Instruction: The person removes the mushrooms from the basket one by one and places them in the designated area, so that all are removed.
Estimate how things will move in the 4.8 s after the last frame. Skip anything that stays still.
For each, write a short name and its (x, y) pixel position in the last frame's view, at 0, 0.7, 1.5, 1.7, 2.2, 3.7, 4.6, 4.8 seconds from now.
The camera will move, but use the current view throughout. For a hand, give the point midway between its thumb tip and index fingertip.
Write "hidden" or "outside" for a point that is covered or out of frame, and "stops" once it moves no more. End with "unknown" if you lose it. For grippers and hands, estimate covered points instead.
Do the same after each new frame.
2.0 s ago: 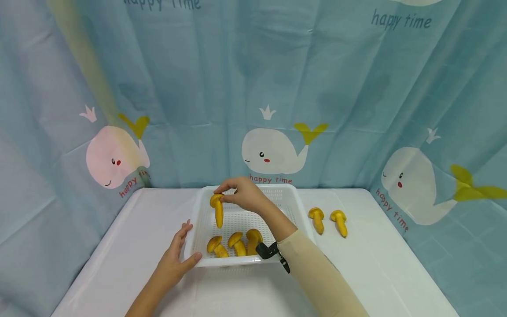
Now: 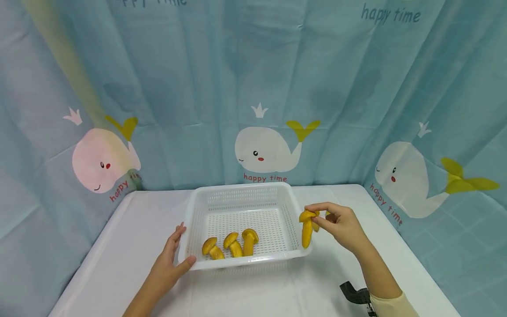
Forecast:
yellow mushroom: (307, 227) (334, 223) (349, 218) (352, 219) (354, 218) (356, 221) stops
right hand: (306, 216) (334, 213) (348, 208) (350, 208) (351, 207) (355, 212) stops

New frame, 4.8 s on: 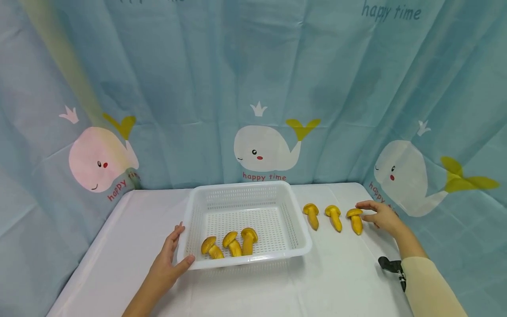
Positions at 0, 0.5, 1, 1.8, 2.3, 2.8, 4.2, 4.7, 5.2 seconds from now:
right hand: (356, 212) (355, 209) (346, 204) (308, 204) (279, 205) (251, 209) (243, 229) (243, 234) (243, 229)

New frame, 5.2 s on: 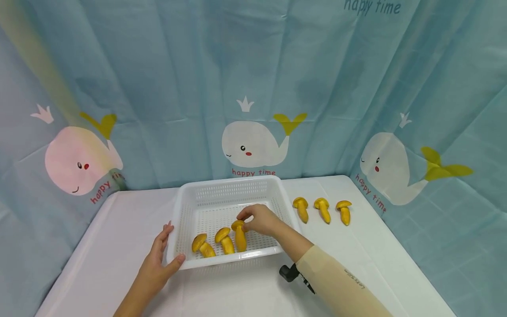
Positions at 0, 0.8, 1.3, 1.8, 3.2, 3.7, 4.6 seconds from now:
yellow mushroom: (240, 234) (241, 223) (249, 220) (270, 218) (316, 225) (313, 233) (313, 238)
right hand: (234, 226) (235, 213) (243, 210) (266, 208) (313, 215) (309, 222) (308, 228)

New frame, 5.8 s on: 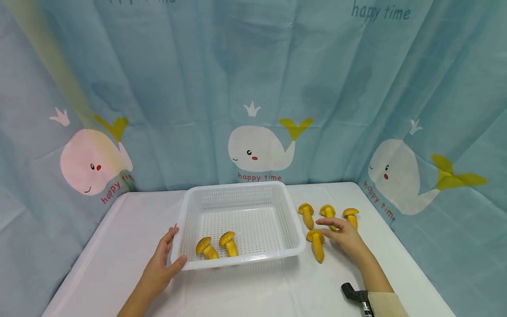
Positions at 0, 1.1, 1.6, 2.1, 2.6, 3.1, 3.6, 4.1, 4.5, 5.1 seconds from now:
right hand: (315, 227) (302, 209) (281, 206) (256, 210) (235, 214) (221, 222) (220, 231) (218, 235) (219, 238) (220, 240)

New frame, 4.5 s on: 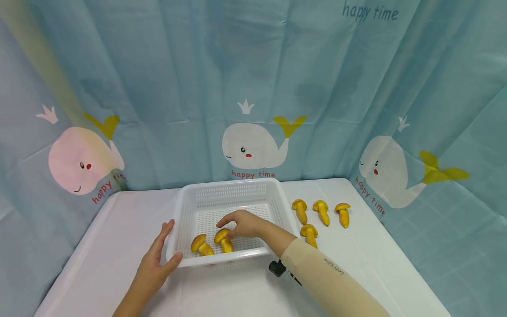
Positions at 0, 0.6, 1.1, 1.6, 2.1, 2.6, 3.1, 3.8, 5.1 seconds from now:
yellow mushroom: (224, 240) (225, 240) (225, 240) (225, 234) (222, 232) (225, 227) (243, 221) (276, 222) (328, 221)
right hand: (215, 236) (215, 237) (217, 236) (216, 228) (214, 225) (218, 219) (237, 212) (273, 213) (327, 213)

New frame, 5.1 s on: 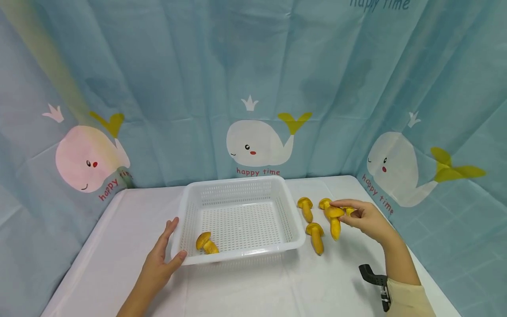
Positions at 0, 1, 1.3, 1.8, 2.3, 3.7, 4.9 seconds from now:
yellow mushroom: (334, 221) (341, 234) (342, 236) (342, 237) (342, 237) (341, 237) hidden
right hand: (333, 213) (337, 226) (337, 228) (337, 229) (336, 230) (326, 190) (239, 170)

